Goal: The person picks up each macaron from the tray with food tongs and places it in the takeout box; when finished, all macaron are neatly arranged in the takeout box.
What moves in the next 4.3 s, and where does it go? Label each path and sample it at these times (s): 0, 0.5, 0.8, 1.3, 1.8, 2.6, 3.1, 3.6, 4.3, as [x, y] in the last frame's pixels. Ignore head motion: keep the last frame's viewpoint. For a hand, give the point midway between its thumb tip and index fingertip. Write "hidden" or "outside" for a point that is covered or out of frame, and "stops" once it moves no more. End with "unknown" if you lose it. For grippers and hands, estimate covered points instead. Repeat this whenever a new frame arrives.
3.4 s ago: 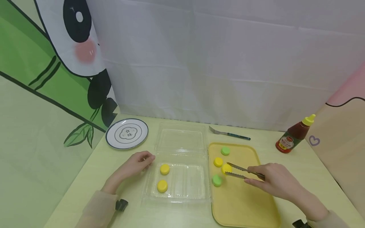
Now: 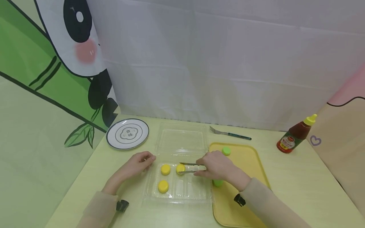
metal food tongs: [194, 168] [194, 167] [193, 167] [193, 168] [195, 167] [209, 155] [223, 147] [235, 144] [242, 150]
right hand: [194, 172] [194, 172] [193, 172] [193, 172] [194, 171] [206, 158] [219, 149] [231, 147] [237, 152]

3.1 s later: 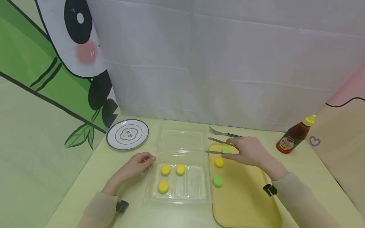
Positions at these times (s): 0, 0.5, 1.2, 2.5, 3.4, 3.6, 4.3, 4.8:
metal food tongs: [222, 148] [235, 145] [242, 151] [240, 153] [240, 152] [240, 152] [237, 148] [230, 147]
green macaron: [226, 151] [226, 151] [226, 151] [226, 151] [225, 151] [225, 150] [222, 145] [214, 144]
right hand: [219, 150] [230, 148] [237, 153] [236, 156] [236, 155] [236, 154] [233, 150] [227, 149]

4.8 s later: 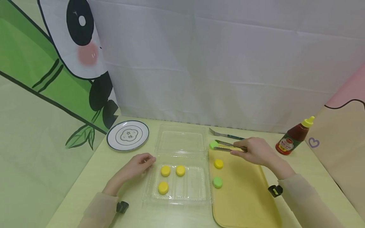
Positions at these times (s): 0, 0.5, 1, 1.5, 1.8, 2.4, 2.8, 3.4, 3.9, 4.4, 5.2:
metal food tongs: [230, 148] [222, 150] [212, 156] [205, 162] [203, 165] [199, 172] [198, 176] [197, 179] [195, 182] stops
green macaron: [214, 145] [205, 148] [196, 155] [188, 163] [187, 166] [182, 174] [182, 178] [181, 183] [180, 186] stops
right hand: [227, 150] [219, 153] [212, 161] [204, 166] [204, 169] [200, 176] [197, 178] [196, 181] [194, 183] stops

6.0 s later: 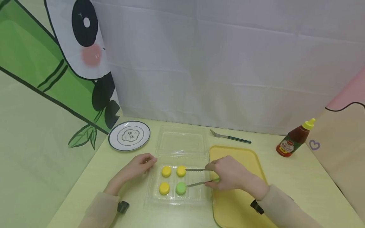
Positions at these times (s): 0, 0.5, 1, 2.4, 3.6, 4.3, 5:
metal food tongs: [202, 177] [214, 167] [228, 164] [235, 182] [235, 183] [237, 180] [238, 171]
green macaron: [218, 184] [218, 184] [218, 184] [218, 184] [218, 183] [220, 180] [220, 170]
right hand: [201, 177] [212, 169] [226, 168] [233, 184] [231, 185] [234, 181] [235, 173]

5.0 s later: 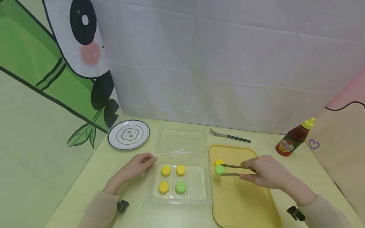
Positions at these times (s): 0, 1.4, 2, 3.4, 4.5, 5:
metal food tongs: [237, 170] [219, 165] [213, 167] [207, 168] stops
green macaron: [220, 170] [203, 165] [198, 167] [194, 170] stops
right hand: [235, 173] [220, 169] [214, 171] [209, 171] stops

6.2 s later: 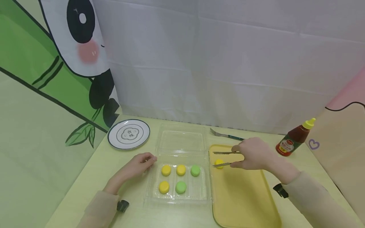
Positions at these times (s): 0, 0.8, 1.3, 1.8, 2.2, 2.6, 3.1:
metal food tongs: [229, 158] [245, 156] [245, 159] [239, 159] [236, 160] stops
right hand: [227, 160] [242, 158] [242, 160] [236, 160] [233, 161] stops

